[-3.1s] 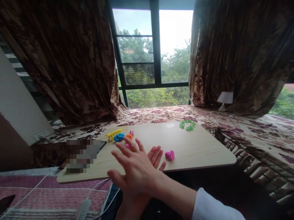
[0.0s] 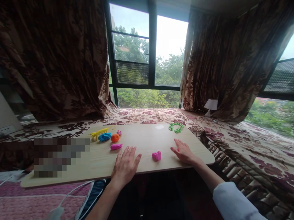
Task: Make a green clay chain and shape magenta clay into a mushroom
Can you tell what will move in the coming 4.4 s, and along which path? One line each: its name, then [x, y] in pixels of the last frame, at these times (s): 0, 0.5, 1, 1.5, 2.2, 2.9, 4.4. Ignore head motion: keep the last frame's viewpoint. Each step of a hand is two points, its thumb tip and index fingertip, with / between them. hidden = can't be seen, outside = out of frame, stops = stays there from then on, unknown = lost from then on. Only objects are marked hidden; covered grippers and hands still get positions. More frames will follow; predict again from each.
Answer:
magenta clay mushroom cap piece: hidden [182, 158] [181, 155] [179, 147] [180, 148] [178, 154] [141, 163]
right hand: [173, 148]/[175, 140] [178, 160]/[179, 148] [177, 157]/[179, 147] [174, 146]/[177, 140] [176, 148]/[178, 140] [181, 157]/[176, 152] [147, 168]/[146, 165]

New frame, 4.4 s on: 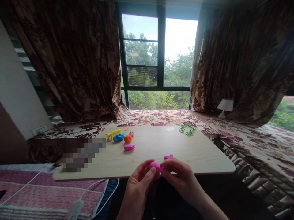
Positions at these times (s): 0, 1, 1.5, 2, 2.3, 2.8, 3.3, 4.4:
magenta clay mushroom cap piece: [156, 166] [163, 186] [164, 188] [166, 187] [160, 175] [161, 182] [165, 181] [161, 179]
left hand: [157, 169]/[153, 159] [162, 185]/[159, 172] unknown
right hand: [163, 172]/[162, 169] [168, 191]/[162, 173] [170, 184]/[164, 184] [167, 179]/[163, 182] [169, 176]/[161, 170] [166, 183]/[162, 179] [166, 178]/[164, 185] [166, 178]/[161, 180]

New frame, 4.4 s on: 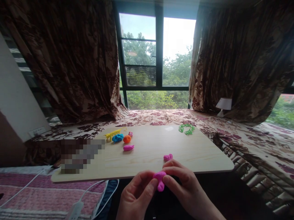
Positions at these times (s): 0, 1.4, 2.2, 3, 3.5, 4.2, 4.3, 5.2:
magenta clay mushroom cap piece: [160, 179] [162, 183] [161, 179] [161, 175] [145, 169] [145, 166] [145, 167] [152, 172]
magenta clay mushroom base piece: [168, 158] [168, 158] [168, 158] [168, 158] [168, 158] [159, 169] [157, 173] [161, 169]
left hand: [160, 180]/[157, 175] [163, 183]/[160, 179] [162, 181]/[159, 177] [159, 174]/[157, 170] [144, 168]/[142, 161] [144, 167]/[140, 164] [146, 169]/[140, 165] [151, 174]/[155, 162]
right hand: [165, 178]/[160, 180] [164, 178]/[164, 184] [165, 178]/[161, 181] [168, 172]/[165, 176] [170, 158]/[168, 150] [162, 174]/[158, 171] [160, 176]/[157, 172] [160, 173]/[158, 166]

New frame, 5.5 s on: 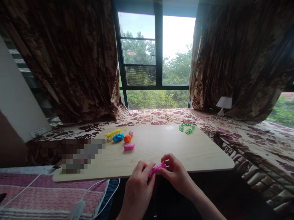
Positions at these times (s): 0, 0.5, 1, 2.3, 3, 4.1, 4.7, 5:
magenta clay mushroom cap piece: [153, 172] [157, 171] [157, 175] [154, 186] [150, 176] [153, 166] [157, 174] [154, 172]
magenta clay mushroom base piece: [162, 166] [163, 165] [162, 167] [163, 171] [162, 169] [164, 170] [170, 176] [166, 175]
left hand: [154, 173]/[157, 164] [155, 174]/[159, 171] [156, 177]/[161, 174] [157, 176]/[165, 179] [157, 177]/[155, 165] [154, 173]/[155, 160] [161, 182]/[162, 165] [158, 180]/[155, 164]
right hand: [160, 169]/[162, 162] [160, 168]/[165, 163] [159, 170]/[163, 168] [166, 176]/[160, 164] [161, 172]/[162, 166] [161, 174]/[157, 168] [163, 176]/[160, 177] [163, 179]/[158, 169]

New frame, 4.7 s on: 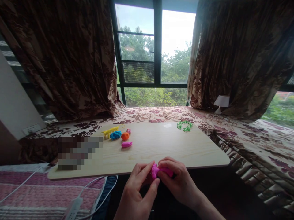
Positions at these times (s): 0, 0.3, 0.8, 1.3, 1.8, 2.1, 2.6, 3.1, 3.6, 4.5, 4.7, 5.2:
magenta clay mushroom cap piece: [154, 170] [151, 169] [151, 169] [150, 168] [160, 159] [150, 162] [155, 163] [153, 165] [153, 165] [155, 165] [149, 161] [154, 161]
magenta clay mushroom base piece: [167, 172] [163, 171] [163, 173] [164, 174] [167, 173] [154, 180] [151, 184] [148, 187] [149, 189] [140, 182] [146, 185] [149, 184]
left hand: [158, 178]/[159, 162] [155, 177]/[152, 161] [154, 175]/[151, 162] [154, 173]/[152, 164] [156, 173]/[156, 162] [151, 165]/[155, 160] [155, 167]/[158, 166] [152, 170]/[156, 170] [154, 170]/[158, 168] [155, 173]/[154, 165] [149, 167]/[151, 165] [151, 165]/[156, 166]
right hand: [160, 172]/[157, 173] [159, 176]/[155, 165] [160, 177]/[155, 166] [159, 177]/[153, 170] [162, 164]/[157, 161] [157, 168]/[151, 162] [160, 167]/[155, 161] [158, 173]/[155, 160] [161, 165]/[154, 160] [163, 162]/[155, 155] [165, 162]/[156, 154] [159, 167]/[156, 153]

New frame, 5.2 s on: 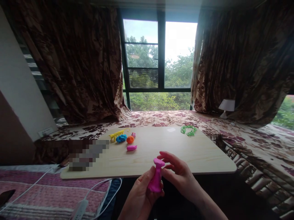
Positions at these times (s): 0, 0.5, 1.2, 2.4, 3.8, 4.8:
magenta clay mushroom cap piece: [159, 163] [166, 163] [168, 163] [159, 154] [161, 155] [166, 154]
magenta clay mushroom base piece: [155, 185] [153, 174] [156, 172] [160, 173] [164, 176] [165, 175]
left hand: [156, 167]/[161, 168] [162, 173]/[159, 167] [160, 176]/[159, 165] [158, 169]/[162, 169] [163, 173]/[160, 172] [166, 177]/[159, 174]
right hand: [164, 169]/[161, 156] [164, 172]/[164, 156] [165, 165]/[166, 156] [166, 163]/[158, 167] [166, 167]/[160, 170] [170, 161]/[162, 163]

